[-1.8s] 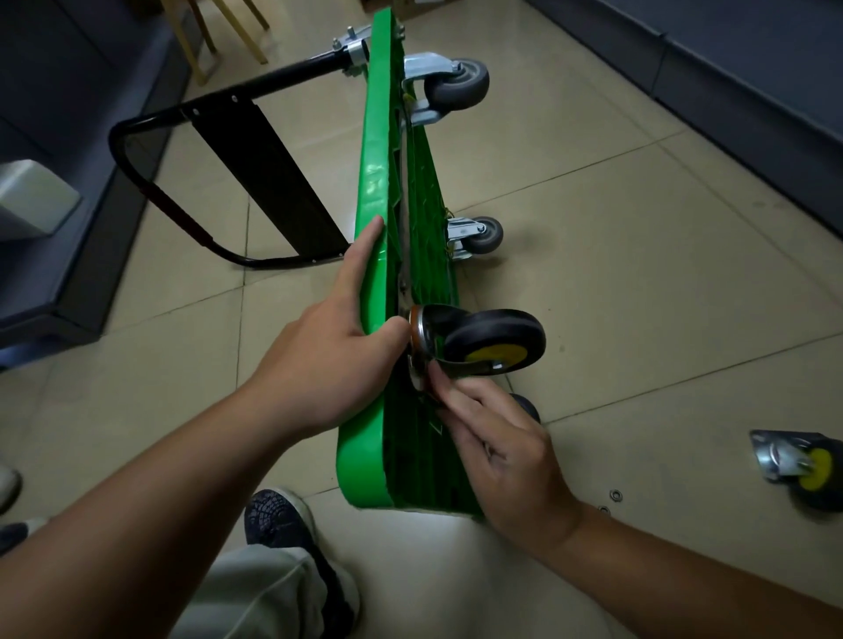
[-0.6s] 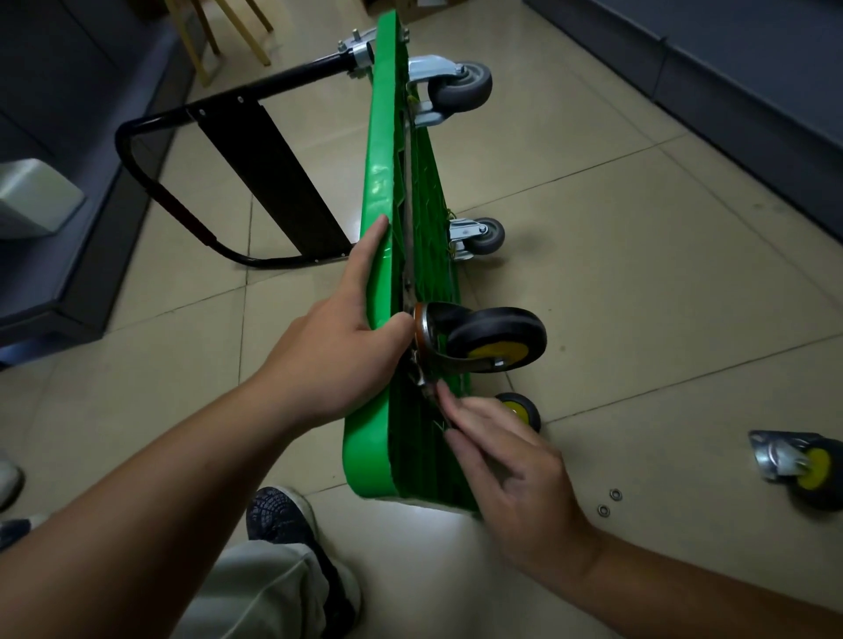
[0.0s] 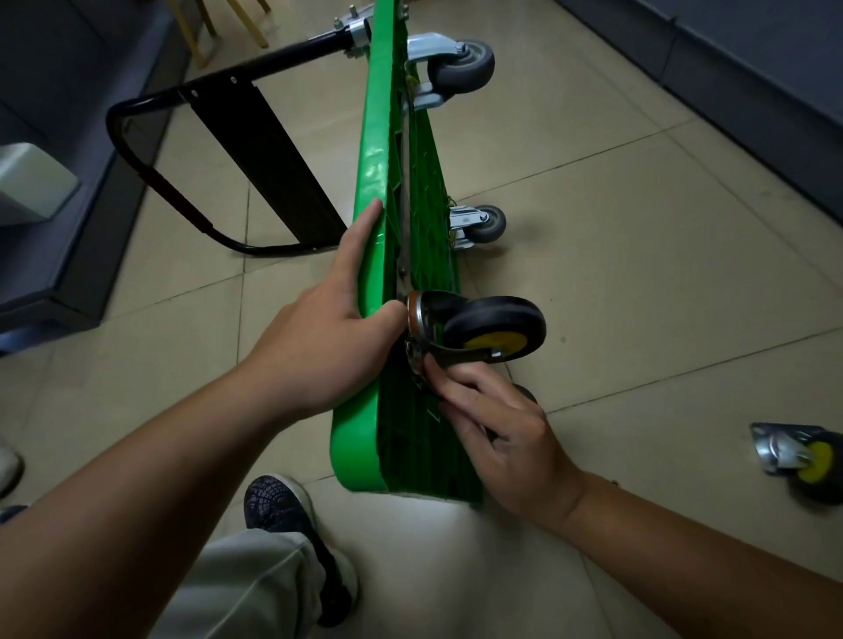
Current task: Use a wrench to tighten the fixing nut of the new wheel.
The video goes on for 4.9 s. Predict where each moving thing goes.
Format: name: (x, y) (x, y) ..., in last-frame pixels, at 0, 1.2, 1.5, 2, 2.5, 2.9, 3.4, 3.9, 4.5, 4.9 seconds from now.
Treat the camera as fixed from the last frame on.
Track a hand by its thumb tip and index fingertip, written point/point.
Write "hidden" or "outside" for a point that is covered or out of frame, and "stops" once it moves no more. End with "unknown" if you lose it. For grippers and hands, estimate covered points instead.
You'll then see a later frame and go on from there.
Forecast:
silver combination wrench: (445, 402) (445, 401) (423, 417) (446, 479) (442, 403) (424, 415) (461, 431) (443, 399) (418, 437) (460, 397)
left hand: (406, 306)/(389, 186) (406, 303)/(388, 180) (401, 299)/(383, 183) (407, 295)/(385, 179) (401, 302)/(388, 183) (388, 295)/(376, 184) (398, 297)/(381, 183) (392, 296)/(381, 186) (398, 293)/(380, 183) (406, 297)/(384, 184)
right hand: (446, 395)/(434, 349) (444, 394)/(431, 347) (424, 412)/(412, 359) (431, 449)/(429, 375) (441, 394)/(429, 346) (421, 411)/(413, 354) (455, 435)/(444, 369) (435, 386)/(427, 334) (398, 385)/(380, 396) (457, 390)/(447, 338)

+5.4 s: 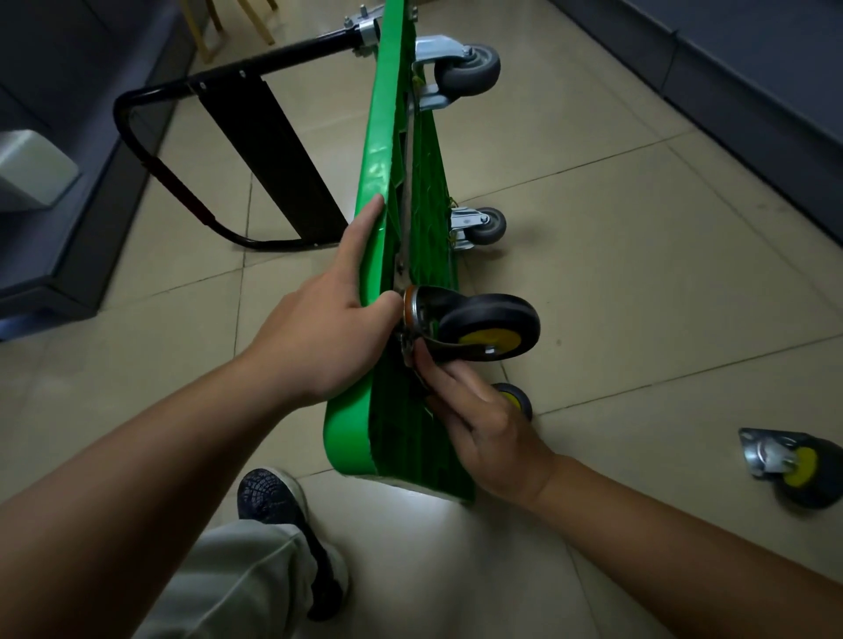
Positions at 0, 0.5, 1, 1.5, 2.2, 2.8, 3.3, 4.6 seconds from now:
silver combination wrench: (432, 393) (427, 431) (440, 383) (423, 445) (457, 395) (419, 434) (454, 432) (435, 453)
left hand: (391, 290)/(384, 181) (403, 285)/(389, 177) (411, 290)/(393, 178) (394, 286)/(382, 178) (395, 289)/(383, 181) (393, 286)/(381, 180) (408, 289)/(390, 177) (403, 284)/(382, 178)
right hand: (433, 395)/(420, 338) (405, 394)/(385, 360) (447, 385)/(432, 331) (404, 415)/(401, 349) (441, 374)/(431, 327) (407, 423)/(400, 350) (444, 427)/(434, 367) (397, 405)/(377, 376)

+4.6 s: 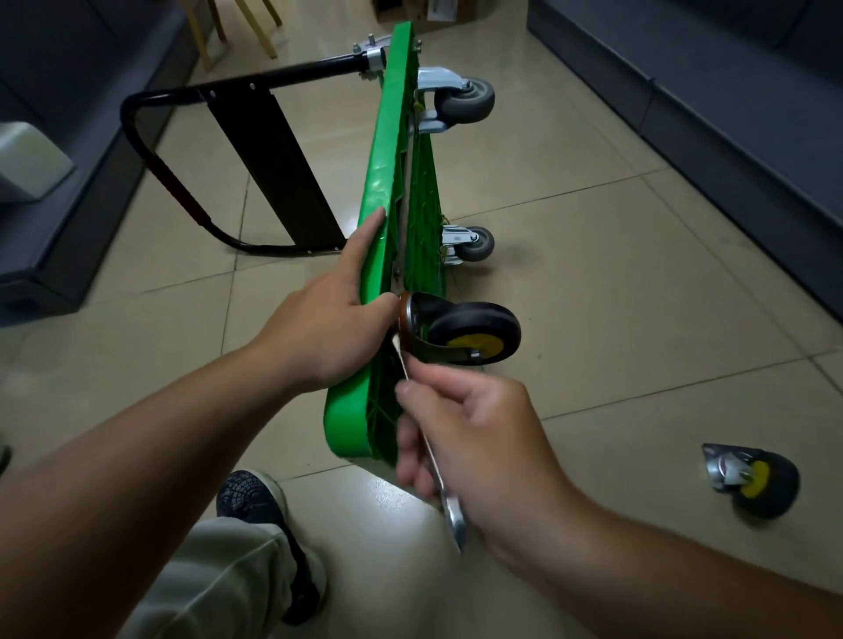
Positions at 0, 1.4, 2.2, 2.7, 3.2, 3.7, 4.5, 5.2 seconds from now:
silver combination wrench: (425, 441) (413, 444) (425, 397) (402, 447) (443, 402) (410, 398) (449, 401) (411, 400)
left hand: (403, 288)/(388, 192) (391, 288)/(384, 193) (396, 293)/(387, 195) (396, 289)/(387, 191) (397, 295)/(389, 194) (378, 290)/(377, 194) (391, 290)/(382, 194) (379, 291)/(378, 193)
right hand: (393, 396)/(376, 370) (399, 404)/(402, 344) (423, 395)/(410, 344) (388, 404)/(384, 356) (437, 391)/(433, 342) (409, 399)/(399, 343) (446, 394)/(440, 345) (411, 406)/(402, 345)

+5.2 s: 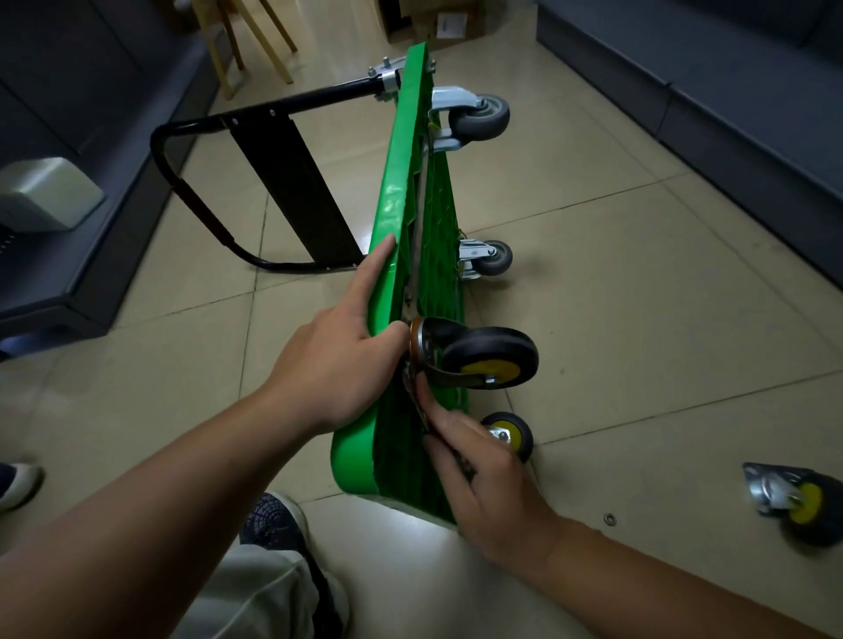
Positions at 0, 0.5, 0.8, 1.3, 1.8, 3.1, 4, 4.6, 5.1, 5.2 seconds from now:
silver combination wrench: (432, 430) (434, 498) (464, 424) (425, 429) (403, 485) (421, 470) (432, 418) (432, 485) (442, 421) (441, 418)
right hand: (432, 435)/(421, 372) (424, 504)/(420, 430) (460, 420)/(452, 366) (422, 433)/(416, 372) (379, 443)/(366, 400) (404, 414)/(381, 399) (432, 417)/(423, 361) (409, 451)/(400, 384) (433, 410)/(425, 357) (430, 408)/(422, 356)

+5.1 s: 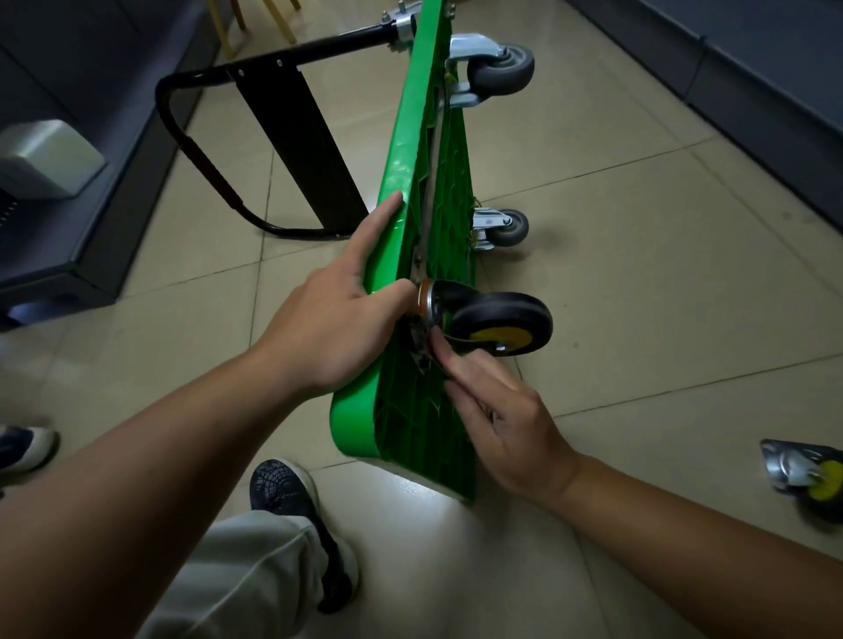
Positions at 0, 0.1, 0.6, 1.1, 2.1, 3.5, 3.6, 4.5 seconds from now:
silver combination wrench: (458, 387) (457, 385) (425, 447) (476, 423) (422, 445) (440, 447) (457, 452) (430, 433)
right hand: (449, 376)/(441, 321) (445, 374)/(438, 320) (407, 399)/(407, 338) (467, 411)/(453, 361) (411, 400)/(411, 339) (420, 420)/(415, 351) (444, 441)/(430, 377) (415, 408)/(410, 342)

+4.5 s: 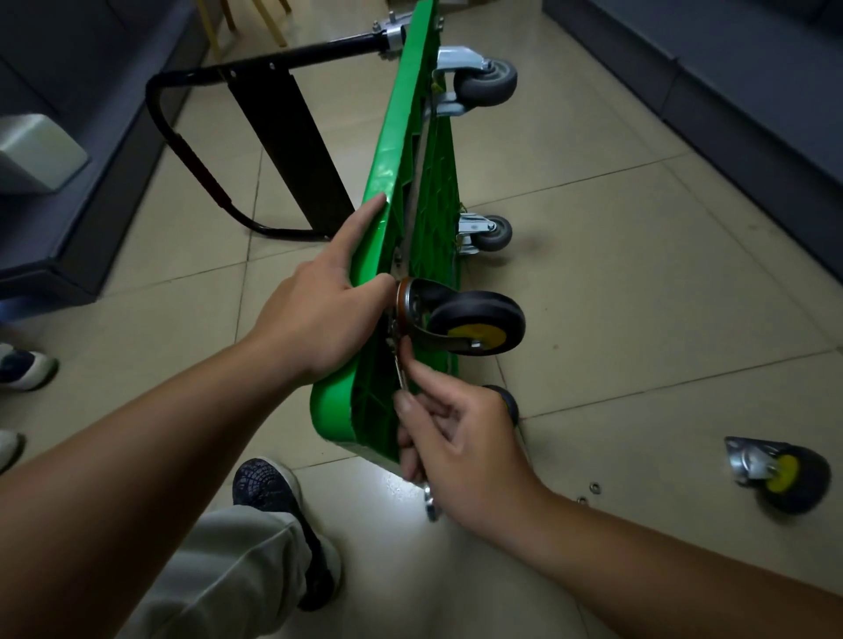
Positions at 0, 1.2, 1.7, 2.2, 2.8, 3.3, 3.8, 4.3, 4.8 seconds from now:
silver combination wrench: (411, 422) (410, 405) (460, 396) (417, 388) (407, 455) (432, 374) (413, 396) (425, 418) (441, 389)
right hand: (397, 398)/(393, 337) (398, 397)/(392, 335) (443, 387)/(433, 332) (414, 384)/(410, 326) (393, 423)/(388, 354) (427, 365)/(419, 319) (403, 397)/(398, 328) (417, 400)/(410, 342) (430, 382)/(424, 333)

